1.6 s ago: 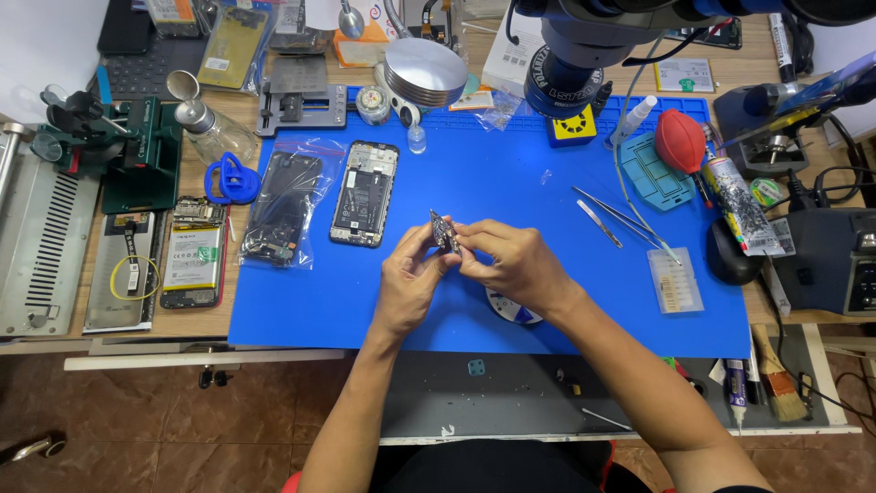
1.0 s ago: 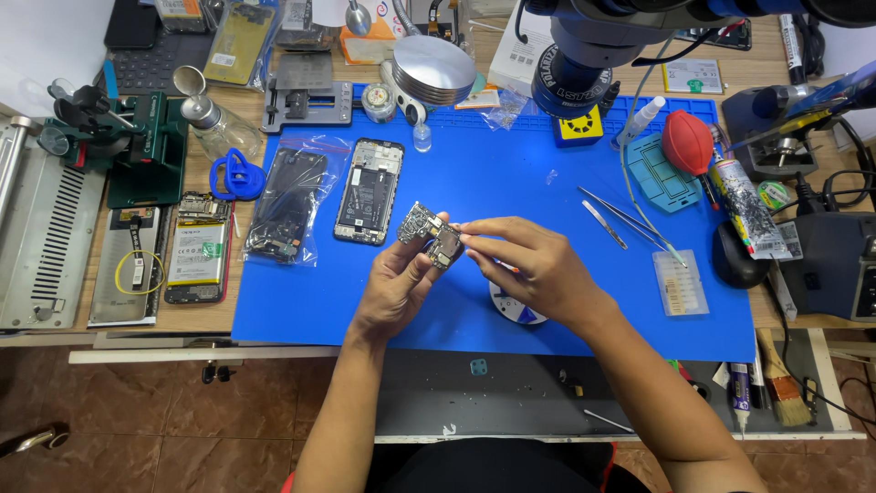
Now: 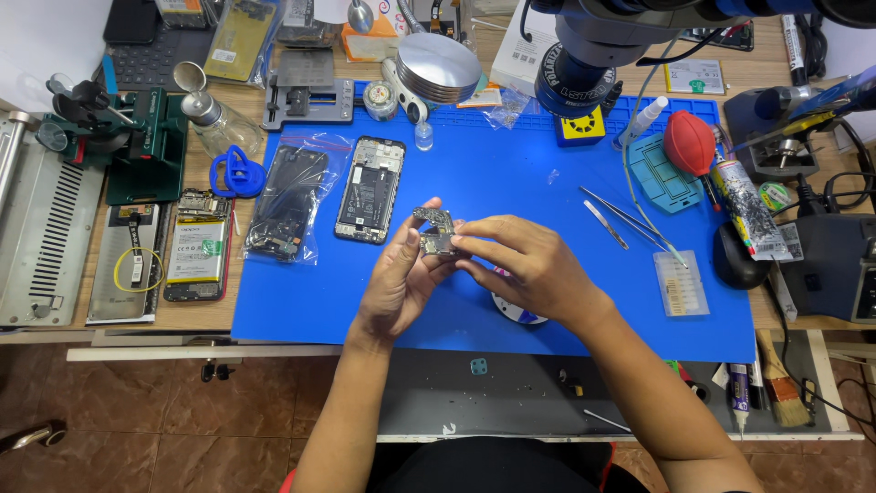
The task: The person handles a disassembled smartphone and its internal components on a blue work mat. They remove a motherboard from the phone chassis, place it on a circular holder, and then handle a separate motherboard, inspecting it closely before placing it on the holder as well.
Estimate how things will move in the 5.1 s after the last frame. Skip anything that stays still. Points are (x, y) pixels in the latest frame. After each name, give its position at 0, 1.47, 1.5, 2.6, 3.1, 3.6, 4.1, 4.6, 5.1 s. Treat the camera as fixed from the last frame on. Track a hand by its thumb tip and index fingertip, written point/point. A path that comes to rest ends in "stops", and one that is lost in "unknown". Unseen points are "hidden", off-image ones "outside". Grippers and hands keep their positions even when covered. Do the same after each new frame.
smartphone motherboard: (435, 233) (450, 249) (450, 249) (460, 217) (454, 225) (450, 221) (449, 232) (450, 242) (456, 250)
left hand: (415, 232)/(435, 203) (438, 238)/(459, 230) (438, 237)/(458, 230) (442, 221)/(437, 191) (457, 239)/(443, 190) (453, 241)/(438, 188) (457, 259)/(427, 189) (474, 269)/(450, 215) (469, 264)/(457, 220)
right hand: (465, 257)/(453, 245) (473, 270)/(459, 264) (474, 269)/(459, 263) (491, 224)/(477, 217) (479, 248)/(468, 242) (472, 248)/(465, 242) (480, 247)/(473, 241) (475, 251)/(464, 248) (474, 250)/(462, 245)

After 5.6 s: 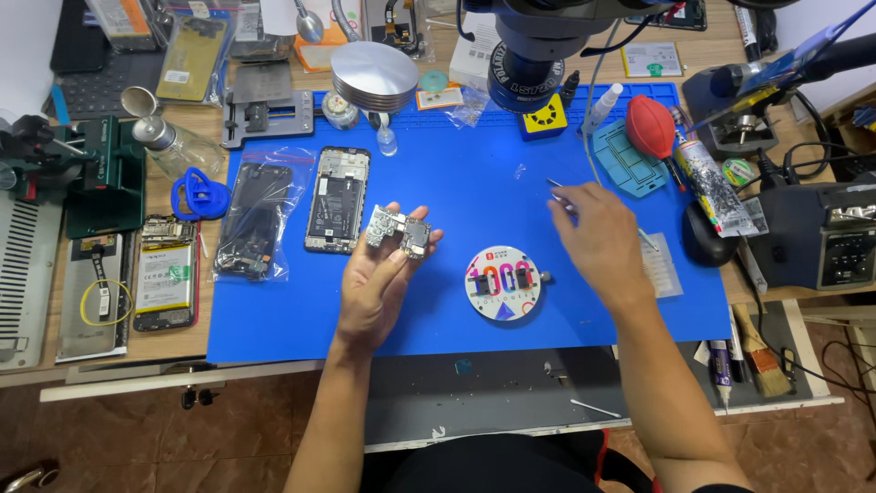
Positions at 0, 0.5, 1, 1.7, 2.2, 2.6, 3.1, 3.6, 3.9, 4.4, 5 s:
smartphone motherboard: (398, 230) (397, 234) (410, 235) (411, 238) (410, 239) (411, 239) (416, 230) (417, 230) (411, 232) (413, 229) (418, 222)
thin flat metal pry blade: (563, 203) (548, 205) (452, 241) (464, 251) (452, 253) (456, 260) (455, 256) (464, 247) (467, 243) (472, 243) (562, 229)
small silver shield cover: hidden hidden hidden hidden hidden hidden hidden hidden hidden (455, 240) (544, 223)
left hand: (405, 257)/(397, 208) (359, 219)/(396, 212) (371, 216)/(406, 207) (369, 218)/(410, 210) (370, 218)/(406, 216) (370, 219)/(409, 215) (363, 225)/(418, 201) (361, 229)/(420, 201) (354, 232)/(408, 200) (355, 233)/(406, 200) (375, 214)/(423, 194)
right hand: (552, 202)/(554, 194) (556, 219)/(554, 206) (460, 246)/(451, 243) (447, 248)/(443, 247) (442, 249)/(437, 252) (435, 257)/(438, 258) (438, 257)/(437, 243) (444, 259)/(451, 232) (444, 253)/(452, 239) (446, 255)/(457, 242) (529, 245)/(545, 214)

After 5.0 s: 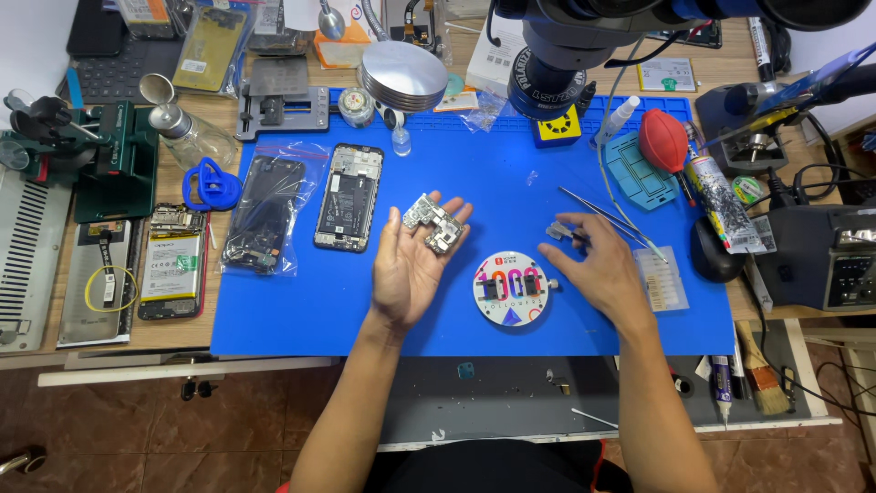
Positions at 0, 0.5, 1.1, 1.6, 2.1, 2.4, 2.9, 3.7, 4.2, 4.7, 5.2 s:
smartphone motherboard: (433, 222) (460, 243) (505, 213) (499, 219) (507, 234) (509, 235) (508, 240) (510, 247) stops
thin flat metal pry blade: (575, 237) (586, 221) stops
left hand: (390, 212)/(438, 194) (444, 186)/(467, 178) (449, 214)/(457, 203) (469, 235)/(467, 212) (481, 248)/(477, 221) (481, 247)/(479, 220) (479, 250)/(479, 222) (481, 259)/(479, 230) stops
right hand: (541, 251)/(558, 221) (473, 288)/(490, 205) (489, 242)/(536, 182) (507, 245)/(531, 196) (523, 251)/(551, 209) (523, 252)/(552, 213) (523, 256)/(552, 216) (525, 266)/(553, 227) stops

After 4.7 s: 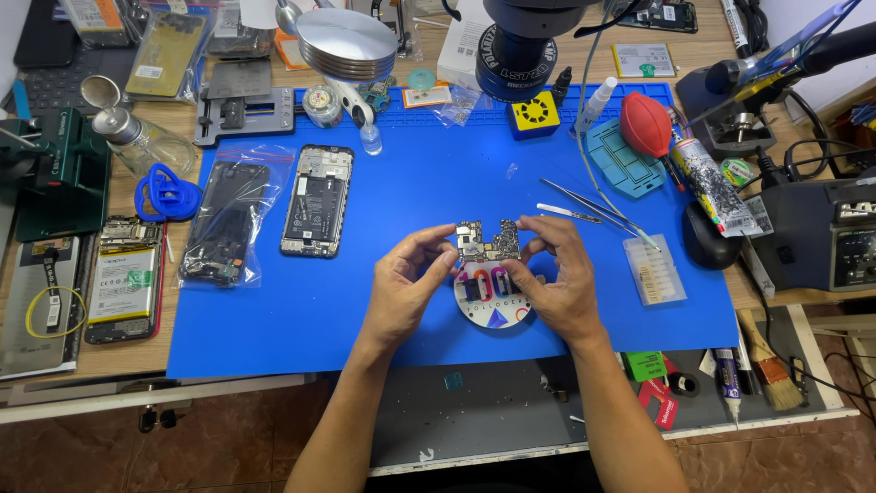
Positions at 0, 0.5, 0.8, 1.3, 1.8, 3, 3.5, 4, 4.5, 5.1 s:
right hand: (507, 260)/(527, 221) (507, 262)/(529, 222) (505, 263)/(527, 222) (524, 243)/(514, 238) (525, 240)/(516, 240) (507, 255)/(521, 215) stops

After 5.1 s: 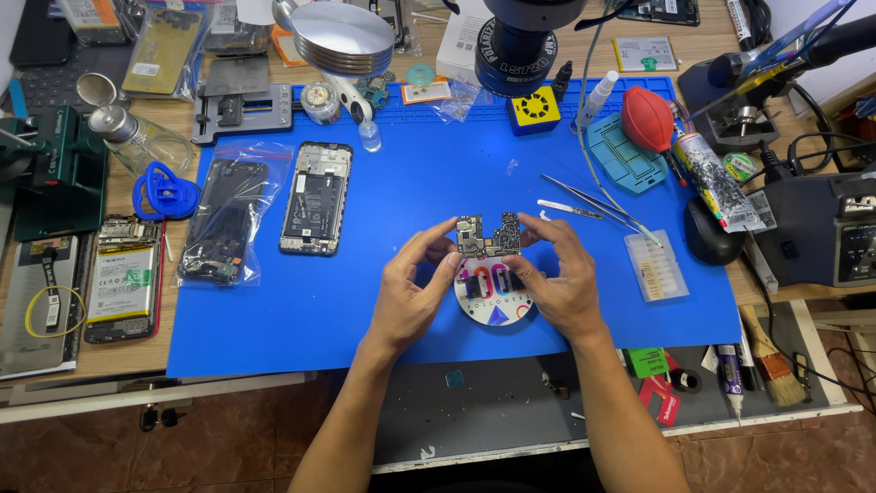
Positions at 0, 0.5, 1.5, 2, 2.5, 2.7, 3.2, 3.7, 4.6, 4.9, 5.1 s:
smartphone motherboard: (489, 237) (488, 237) (508, 283) (500, 281) (500, 285) (499, 287) (500, 285) (501, 285) (501, 284) (498, 281) (496, 275)
left hand: (458, 257)/(456, 219) (459, 259)/(457, 219) (504, 341)/(469, 235) (502, 331)/(476, 254) (500, 322)/(479, 258) (500, 322)/(478, 259) (500, 319)/(478, 261) (500, 320)/(478, 262) (498, 318)/(477, 259) (499, 315)/(476, 257) (501, 311)/(474, 248)
right hand: (506, 256)/(523, 213) (506, 257)/(524, 214) (527, 304)/(528, 284) (516, 302)/(518, 285) (513, 307)/(517, 288) (523, 304)/(525, 281) (538, 283)/(536, 267) stops

